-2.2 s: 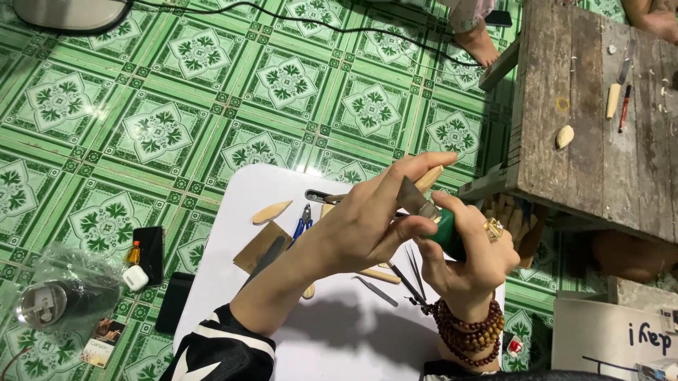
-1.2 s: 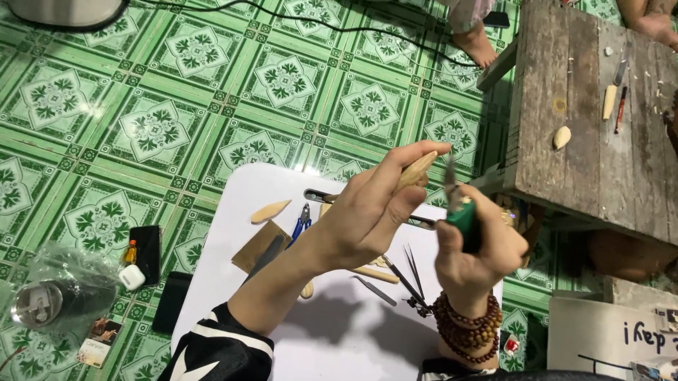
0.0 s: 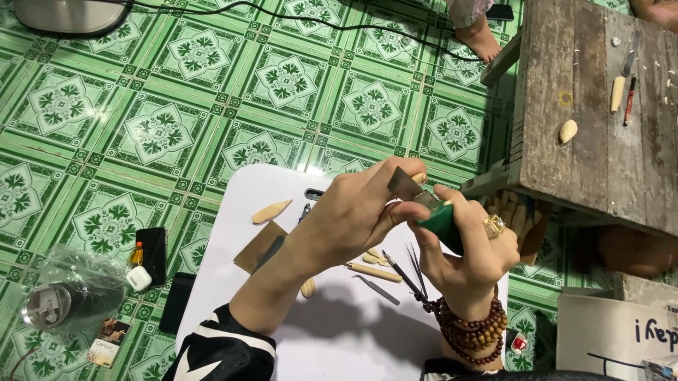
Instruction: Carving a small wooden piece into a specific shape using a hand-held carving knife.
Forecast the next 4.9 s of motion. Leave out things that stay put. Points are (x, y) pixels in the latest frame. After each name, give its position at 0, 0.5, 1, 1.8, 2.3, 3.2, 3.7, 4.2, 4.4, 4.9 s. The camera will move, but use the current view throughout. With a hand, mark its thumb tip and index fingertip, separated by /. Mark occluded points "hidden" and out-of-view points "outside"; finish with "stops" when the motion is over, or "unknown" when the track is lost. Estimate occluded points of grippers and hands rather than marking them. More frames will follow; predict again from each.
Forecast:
leaf-shaped wooden piece: (417, 179) (406, 176) (410, 179) (404, 170) (414, 180) (426, 176) (417, 172) (429, 178) (426, 177) (422, 184)
left hand: (427, 214)/(421, 171) (427, 225)/(427, 160) (425, 215)/(419, 171) (406, 222)/(433, 142) (422, 231)/(430, 178) (429, 210)/(430, 170) (428, 219)/(404, 216) (437, 210)/(438, 166) (435, 219)/(439, 166) (439, 232)/(435, 151)
right hand: (416, 213)/(442, 188) (409, 225)/(434, 193) (416, 210)/(442, 184) (416, 216)/(443, 184) (419, 221)/(446, 186) (425, 208)/(455, 177) (415, 214)/(439, 182) (426, 208)/(452, 180) (418, 212)/(449, 182) (419, 222)/(444, 190)

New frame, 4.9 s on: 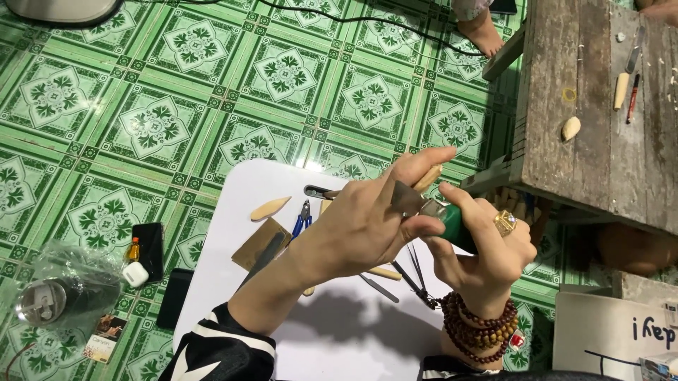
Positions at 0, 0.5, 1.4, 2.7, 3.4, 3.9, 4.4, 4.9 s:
green-handled carving knife: (443, 215) (460, 211) (467, 214) (445, 221) (478, 207) (490, 210) (446, 218) (490, 203)
leaf-shaped wooden piece: (426, 180) (419, 190) (409, 181) (422, 188) (422, 204) (416, 172) (428, 184) (408, 187)
left hand: (443, 230)/(439, 146) (440, 218)/(444, 166) (427, 226)/(448, 127) (434, 235)/(446, 162) (436, 227)/(445, 186) (415, 171)/(448, 159) (427, 212)/(459, 165) (430, 208)/(439, 143)
right hand: (422, 219)/(448, 187) (440, 216)/(466, 180) (441, 219)/(468, 183) (421, 228)/(448, 193) (456, 209)/(485, 180) (468, 216)/(495, 186) (423, 221)/(449, 191) (471, 206)/(497, 184)

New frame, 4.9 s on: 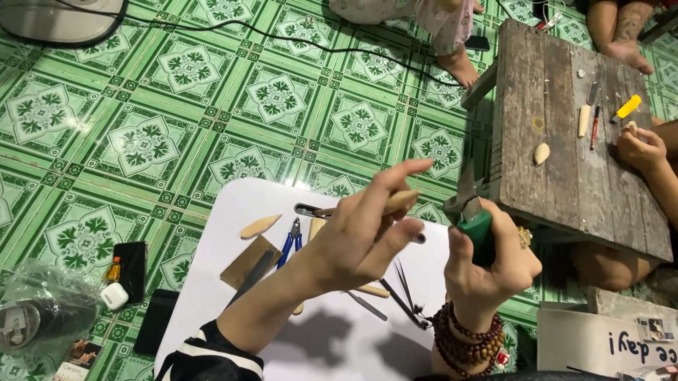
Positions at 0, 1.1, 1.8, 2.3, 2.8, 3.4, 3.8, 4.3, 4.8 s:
green-handled carving knife: (472, 217) (437, 243) (435, 244) (439, 243) (438, 243) (458, 229) (476, 227) (451, 228) (450, 220)
leaf-shaped wooden piece: (398, 201) (430, 216) (421, 212) (422, 213) (416, 207) (401, 215) (404, 198) (405, 196) (391, 191)
left hand: (419, 220)/(425, 162) (426, 239)/(444, 211) (419, 238)/(447, 203) (427, 235)/(439, 212) (426, 240)/(444, 195) (420, 224)/(432, 204) (400, 201)/(438, 188) (393, 222)/(439, 170) (409, 214)/(423, 185)
right hand: (455, 219)/(478, 200) (416, 244)/(445, 221) (413, 248)/(438, 219) (418, 241)/(451, 219) (419, 251)/(440, 220) (441, 237)/(467, 205) (462, 235)/(480, 204) (434, 237)/(456, 206) (436, 225)/(460, 199)

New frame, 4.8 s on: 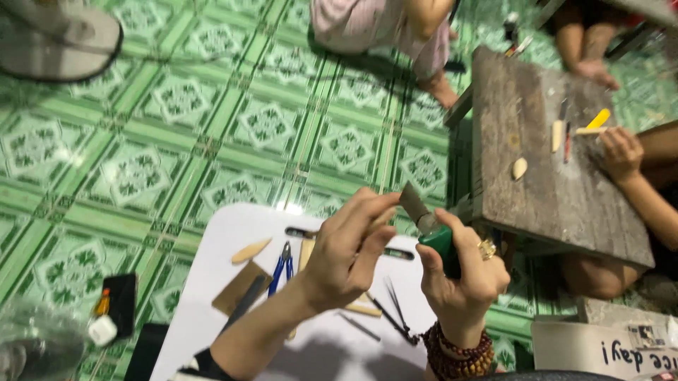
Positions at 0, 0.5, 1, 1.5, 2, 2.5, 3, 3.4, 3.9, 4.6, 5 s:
green-handled carving knife: (432, 231) (443, 232) (460, 252) (464, 249) (450, 242) (473, 236) (448, 236) (417, 240) (416, 237) (417, 240) (422, 240)
leaf-shaped wooden piece: (373, 205) (360, 200) (412, 221) (423, 227) (428, 230) (433, 234) (394, 209) (395, 211) (394, 215) (393, 217) (393, 221)
left hand: (392, 227)/(403, 199) (364, 204)/(384, 190) (401, 234)/(435, 206) (407, 242)/(437, 212) (401, 242)/(433, 205) (413, 245)/(437, 214) (392, 230)/(417, 189) (408, 247)/(411, 205) (408, 247)/(406, 212) (411, 256)/(404, 219) (413, 254)/(396, 229)
right hand: (418, 237)/(440, 211) (427, 243)/(443, 217) (414, 244)/(428, 229) (426, 243)/(430, 227) (419, 238)/(424, 222) (432, 247)/(437, 225) (406, 249)/(431, 208) (400, 249)/(420, 214) (401, 245)/(423, 212) stops

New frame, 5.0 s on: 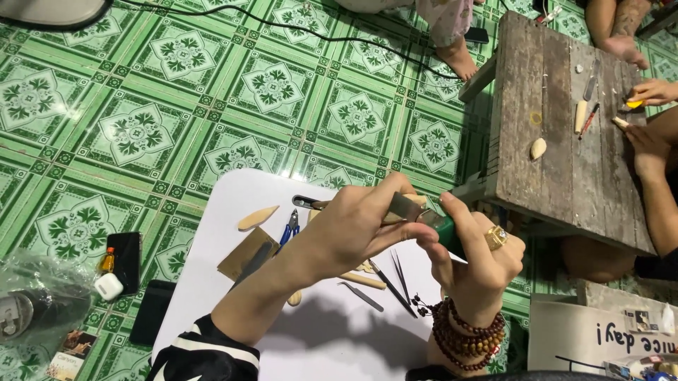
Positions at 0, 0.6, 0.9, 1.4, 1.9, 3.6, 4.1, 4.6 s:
green-handled carving knife: (438, 223) (436, 227) (470, 204) (434, 193) (445, 214) hidden hidden hidden
leaf-shaped wooden piece: (411, 202) (407, 205) (404, 213) (376, 215) (391, 200) (402, 201) (402, 211) (398, 207)
left hand: (430, 237)/(413, 211) (428, 241)/(413, 209) (436, 238)/(410, 211) (415, 222)/(381, 233) (410, 211)/(414, 208) (412, 229)/(409, 184) (412, 247)/(400, 191) (412, 231)/(415, 191)
right hand: (421, 227)/(446, 195) (420, 234)/(445, 196) (457, 216)/(490, 182) (418, 205)/(435, 174) (422, 229)/(443, 191) unknown

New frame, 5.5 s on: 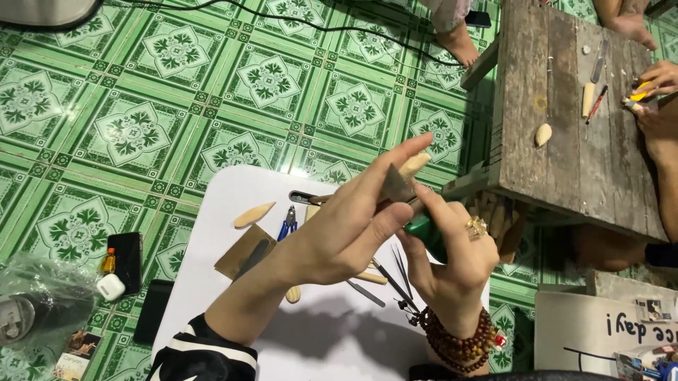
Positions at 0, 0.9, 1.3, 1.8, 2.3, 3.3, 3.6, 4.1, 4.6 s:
green-handled carving knife: (417, 214) (464, 208) (435, 216) (419, 216) (419, 220) (428, 224) (471, 212) (437, 225) (439, 211)
leaf-shaped wooden piece: (411, 167) (401, 178) (401, 180) (393, 188) (388, 192) (395, 207) (392, 193) (416, 201) (409, 201)
left hand: (409, 209)/(426, 141) (392, 188)/(423, 167) (391, 208)/(421, 176) (414, 227)/(406, 198) (413, 230)/(402, 204) (427, 236)/(400, 224) (432, 224)/(400, 204) (431, 239)/(425, 203) (435, 230)/(417, 205)
right hand: (401, 222)/(421, 187) (440, 211)/(473, 181) (409, 224)/(437, 191) (404, 222)/(424, 189) (405, 229)/(425, 196) (413, 229)/(435, 197) (440, 220)/(469, 187) (418, 235)/(436, 201) (423, 220)/(451, 187)

